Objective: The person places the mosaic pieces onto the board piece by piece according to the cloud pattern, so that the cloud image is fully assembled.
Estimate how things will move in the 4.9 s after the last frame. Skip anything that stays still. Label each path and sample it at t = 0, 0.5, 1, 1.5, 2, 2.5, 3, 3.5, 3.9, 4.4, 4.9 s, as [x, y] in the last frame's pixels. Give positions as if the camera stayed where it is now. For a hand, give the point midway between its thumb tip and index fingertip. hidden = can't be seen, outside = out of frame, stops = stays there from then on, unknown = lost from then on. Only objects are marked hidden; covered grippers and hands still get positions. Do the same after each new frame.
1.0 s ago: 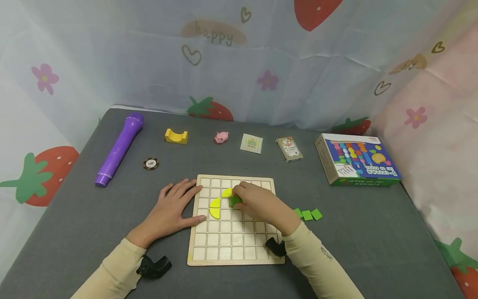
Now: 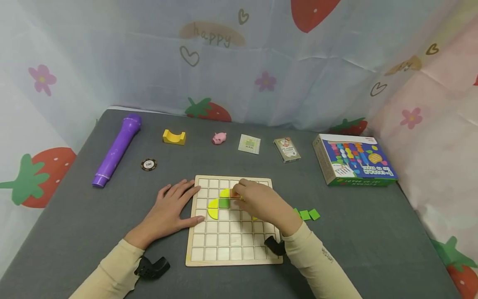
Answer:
green square tile: [296, 211] [296, 211] [293, 213] [294, 212] [294, 207] [270, 199] [243, 205] [234, 203] stops
right hand: [233, 198] [283, 198] [288, 205] [286, 209] [285, 206] [266, 199] [241, 205] [234, 204] [234, 203] [241, 200] [239, 204]

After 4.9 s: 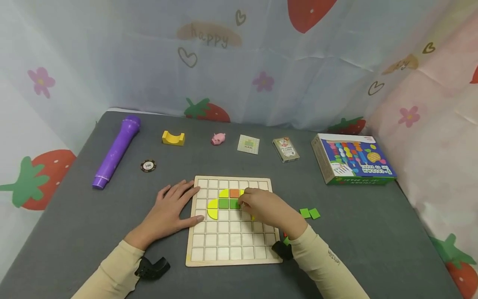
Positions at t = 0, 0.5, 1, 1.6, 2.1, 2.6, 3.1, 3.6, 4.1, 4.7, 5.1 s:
green square tile: [314, 213] [312, 212] [310, 211] [304, 205] [261, 200] [245, 204] stops
green square tile: [305, 213] [305, 213] [305, 213] [305, 213] [305, 213] [305, 213] [305, 213] [305, 213] [305, 213] [297, 209] [289, 209]
right hand: [239, 204] [289, 198] [301, 210] [295, 203] [258, 199] [244, 201] [243, 202] [244, 200] [284, 201] [289, 206] [283, 205]

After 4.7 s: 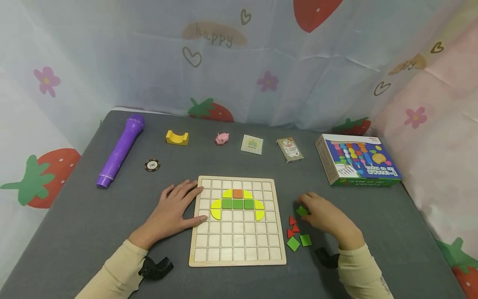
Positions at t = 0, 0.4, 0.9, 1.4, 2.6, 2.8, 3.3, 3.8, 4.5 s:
green square tile: [302, 211] [294, 211] [256, 207] [230, 214] stops
green square tile: [305, 240] [305, 240] [305, 240] [305, 240] [305, 240] [305, 240] [304, 238] [300, 230] [294, 218]
right hand: [293, 207] [287, 206] [252, 207] [230, 213] [235, 207] [255, 203] [295, 231] [292, 227] [289, 216]

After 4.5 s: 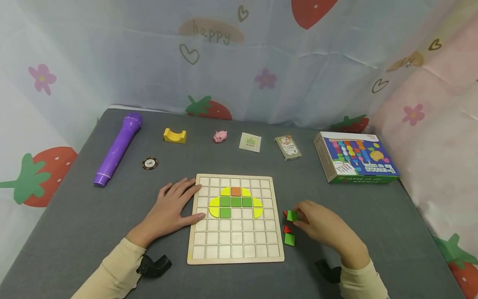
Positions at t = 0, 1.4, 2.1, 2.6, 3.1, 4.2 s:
green square tile: [292, 216] [236, 212] stops
green square tile: [290, 239] [290, 239] [290, 239] [289, 238] [289, 239] [258, 212]
right hand: [287, 214] [238, 211] [264, 213] [282, 235] [283, 236] [255, 209]

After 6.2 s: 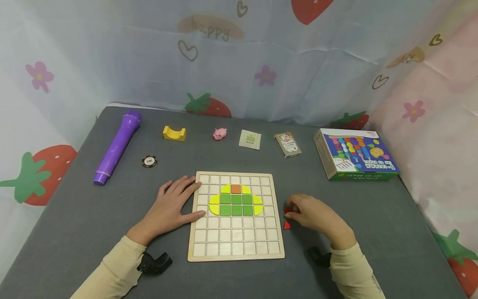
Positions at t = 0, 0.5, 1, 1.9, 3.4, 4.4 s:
red triangle tile: [288, 211] [288, 209] [277, 203] [226, 222] stops
right hand: [281, 207] [280, 206] [268, 204] [224, 219] [266, 209] [283, 212]

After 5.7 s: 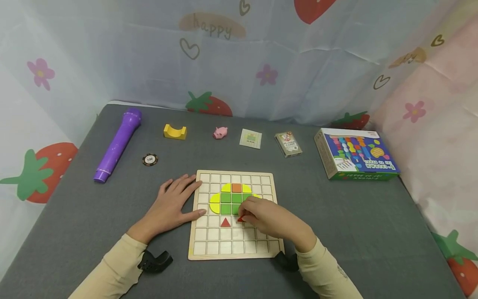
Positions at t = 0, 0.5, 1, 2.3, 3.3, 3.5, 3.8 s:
red triangle tile: hidden hidden hidden [286, 226] [285, 221] [280, 214] [266, 210]
right hand: [239, 214] [234, 217] [233, 219] [278, 213] [277, 217] [273, 212] [259, 208]

